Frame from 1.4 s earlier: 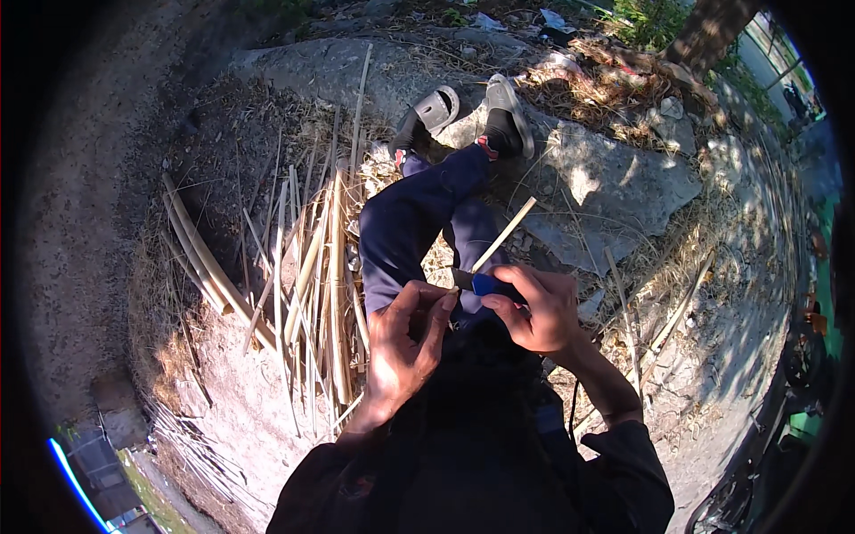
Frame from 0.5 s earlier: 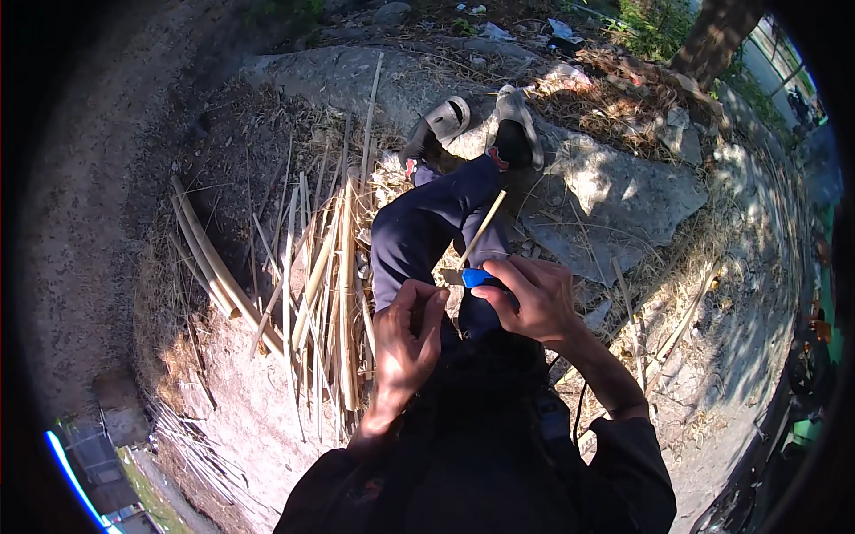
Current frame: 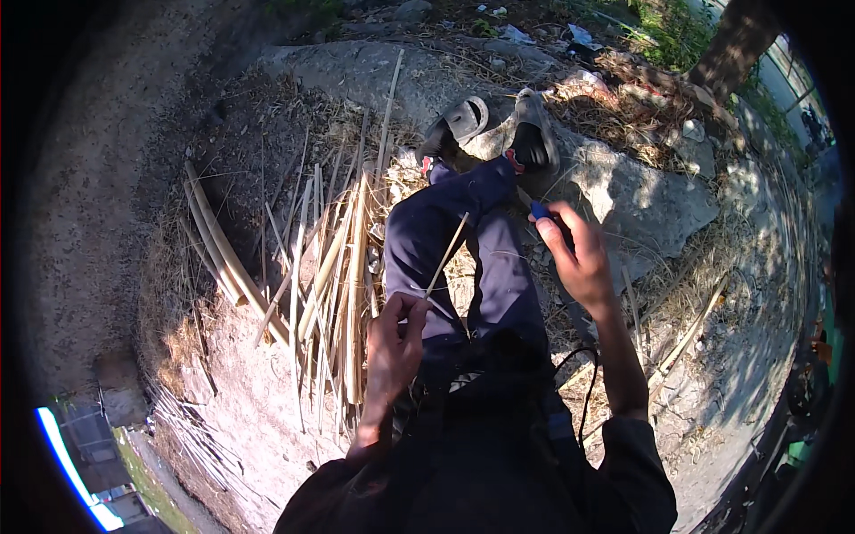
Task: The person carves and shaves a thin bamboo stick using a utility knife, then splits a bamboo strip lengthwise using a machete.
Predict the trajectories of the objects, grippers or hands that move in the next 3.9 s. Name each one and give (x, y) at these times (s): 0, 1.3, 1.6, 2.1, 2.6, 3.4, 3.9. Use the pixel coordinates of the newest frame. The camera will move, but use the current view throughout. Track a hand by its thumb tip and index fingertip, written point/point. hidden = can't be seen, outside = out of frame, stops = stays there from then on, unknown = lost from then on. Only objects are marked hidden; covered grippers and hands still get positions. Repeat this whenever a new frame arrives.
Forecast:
thin bamboo stick: (440, 270) (471, 249) (460, 271) (459, 276) (480, 306) (447, 321) (452, 304)
blue utility knife: (540, 212) (478, 276) (520, 215) (574, 221) (586, 236) (621, 236) (643, 224)
left hand: (423, 306)/(422, 312) (446, 302)/(447, 297) (443, 306)/(443, 302) (437, 307)/(447, 315) (469, 334)/(464, 304) (429, 336)/(416, 323) (437, 323)/(426, 314)
right hand: (540, 227)/(547, 212) (482, 288)/(489, 269) (530, 222)/(538, 216) (554, 229)/(554, 209) (549, 252)/(545, 247) (587, 254)/(582, 247) (618, 238)/(602, 205)

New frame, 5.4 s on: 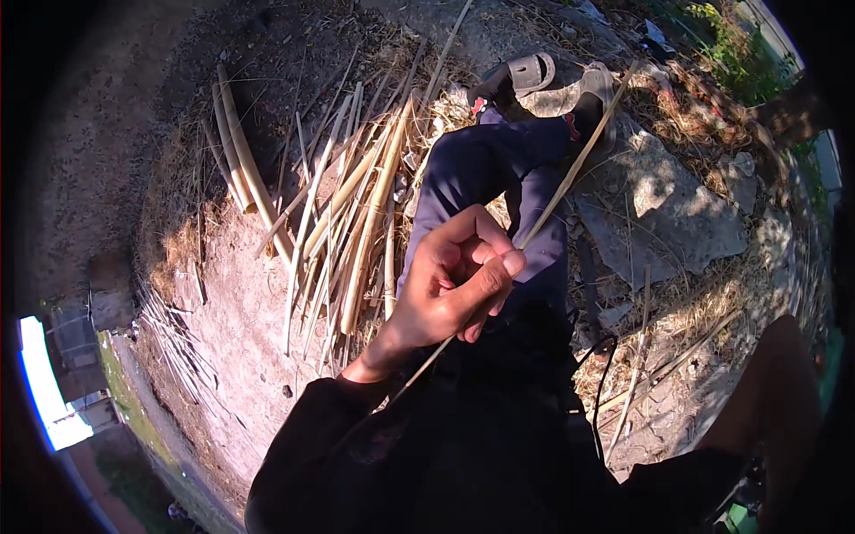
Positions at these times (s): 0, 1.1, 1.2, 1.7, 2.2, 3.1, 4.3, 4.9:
thin bamboo stick: (526, 242) (537, 217) (539, 229) (551, 223) (547, 216) (495, 227) (535, 246) (513, 244)
blue utility knife: hidden hidden (752, 235) (565, 252) (554, 251) (652, 169) (606, 215) (631, 211)
left hand: (514, 258)/(501, 258) (515, 235)/(538, 245) (516, 241)/(545, 262) (529, 278)/(543, 288) (515, 293)/(516, 279) (490, 266)/(499, 283) (528, 266)/(524, 271) (504, 265)/(526, 272)

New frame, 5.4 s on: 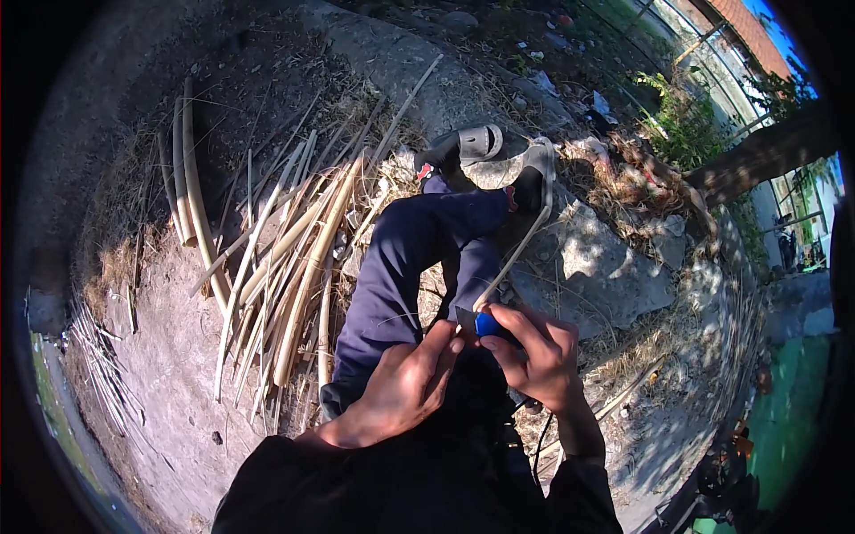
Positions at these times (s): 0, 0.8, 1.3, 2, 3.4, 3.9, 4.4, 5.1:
thin bamboo stick: (484, 298) (452, 311) (469, 318) (481, 302) (444, 296) (458, 325) (456, 322) (479, 308)
blue utility knife: (489, 324) (552, 269) (548, 261) (494, 331) (550, 238) (555, 232) (556, 245) (488, 333)
left hand: (456, 352)/(458, 346) (443, 345)/(445, 330) (459, 334)/(467, 356) (461, 352)/(461, 344) (435, 323)/(441, 331) (445, 344)/(439, 349) (443, 346)/(437, 348) (449, 354)/(439, 353)
right hand: (484, 336)/(493, 309) (542, 271)/(544, 255) (514, 270)/(501, 258) (484, 339)/(487, 304) (530, 237)/(524, 222) (516, 244)/(514, 245) (535, 248)/(517, 232) (478, 340)/(492, 319)

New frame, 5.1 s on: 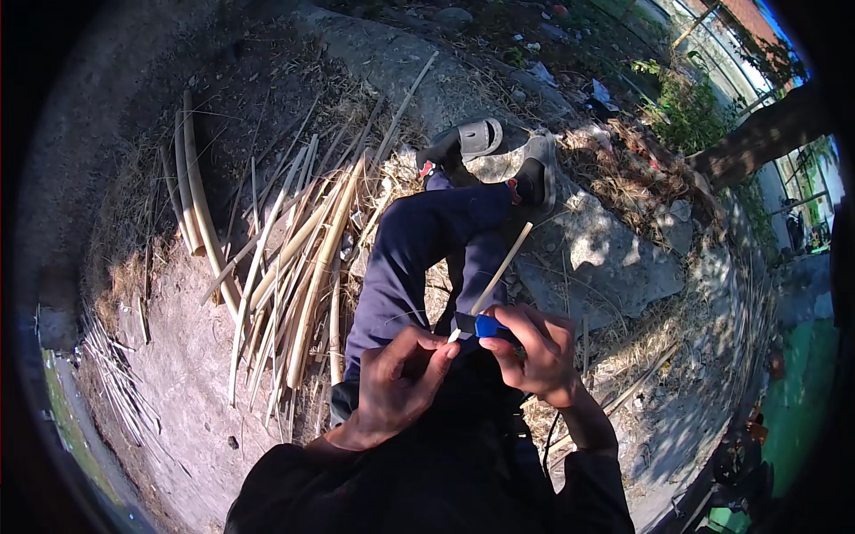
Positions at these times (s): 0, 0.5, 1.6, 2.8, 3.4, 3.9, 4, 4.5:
thin bamboo stick: (480, 302) (457, 313) (453, 284) (446, 283) (446, 283) (443, 315) (423, 302) (430, 317)
blue utility knife: (489, 327) (526, 248) (456, 320) (454, 321) (455, 323) (532, 206) (530, 208) (508, 217)
left hand: (452, 349)/(442, 349) (445, 338)/(436, 342) (427, 333)/(424, 344) (419, 334)/(428, 347) (419, 336)/(426, 352) (421, 352)/(423, 352) (411, 341)/(412, 340) (407, 335)/(417, 359)
right hand: (479, 334)/(493, 312) (522, 254)/(532, 245) (456, 335)/(464, 310) (453, 333)/(460, 307) (453, 333)/(459, 311) (528, 217)/(535, 214) (530, 219)/(535, 216) (492, 231)/(470, 230)

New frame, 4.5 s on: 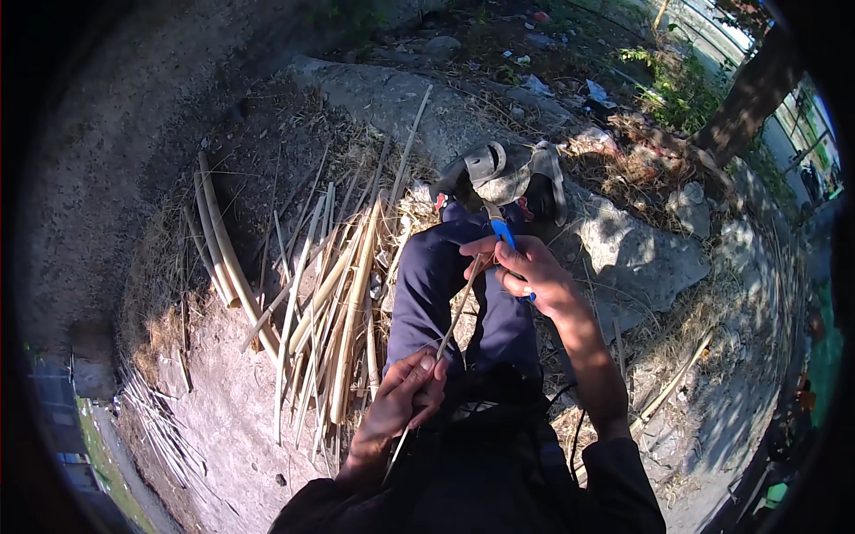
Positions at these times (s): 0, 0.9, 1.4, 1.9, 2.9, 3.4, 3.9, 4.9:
thin bamboo stick: (446, 338) (397, 287) (353, 261) (394, 182) (405, 210) (399, 210) (352, 209) (289, 185)
blue utility knife: (505, 236) (608, 262) (618, 306) (572, 301) (576, 315) (557, 318) (614, 276) (592, 294)
left hand: (428, 356)/(439, 377) (379, 300)/(384, 309) (449, 279)/(444, 276) (511, 278)/(513, 259) (451, 239)/(452, 233) (443, 238)/(444, 236) (425, 244)/(426, 232) (349, 220)/(369, 211)
right hand: (491, 252)/(473, 254) (601, 265)/(604, 263) (606, 303)/(603, 298) (548, 309)/(545, 303) (548, 325)/(549, 320) (537, 329)/(549, 313) (593, 279)/(595, 266) (576, 297)/(569, 286)

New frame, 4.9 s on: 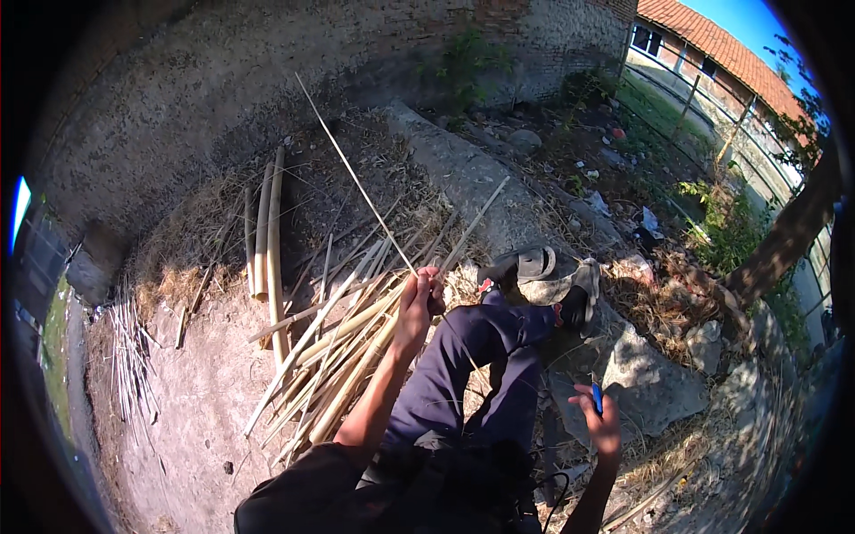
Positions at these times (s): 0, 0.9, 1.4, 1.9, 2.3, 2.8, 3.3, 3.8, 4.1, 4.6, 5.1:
thin bamboo stick: (381, 222) (390, 261) (379, 265) (383, 269) (390, 280) (440, 292) (468, 306) (521, 341) (541, 313) (589, 223) (593, 213)
blue utility knife: (597, 398) (549, 386) (544, 380) (551, 378) (571, 376) (650, 386) (690, 406) (711, 412) (714, 417) (708, 402) (698, 398)
left hand: (420, 273)/(438, 271) (388, 264)/(400, 268) (381, 270)/(394, 276) (383, 269)/(394, 276) (395, 280)/(410, 285) (457, 339)/(453, 321) (366, 265)/(363, 232) (362, 274)/(358, 264) (360, 253)/(351, 251) (382, 222)/(373, 226) (377, 215)/(372, 212)
right hand: (583, 397)/(579, 387) (523, 394)/(523, 381) (514, 393)/(519, 385) (520, 392)/(524, 389) (549, 375)/(544, 379) (631, 383)/(628, 386) (679, 402)/(673, 406) (704, 406)/(698, 407) (709, 403)/(705, 401) (708, 388)/(720, 378) (696, 382)/(708, 373)

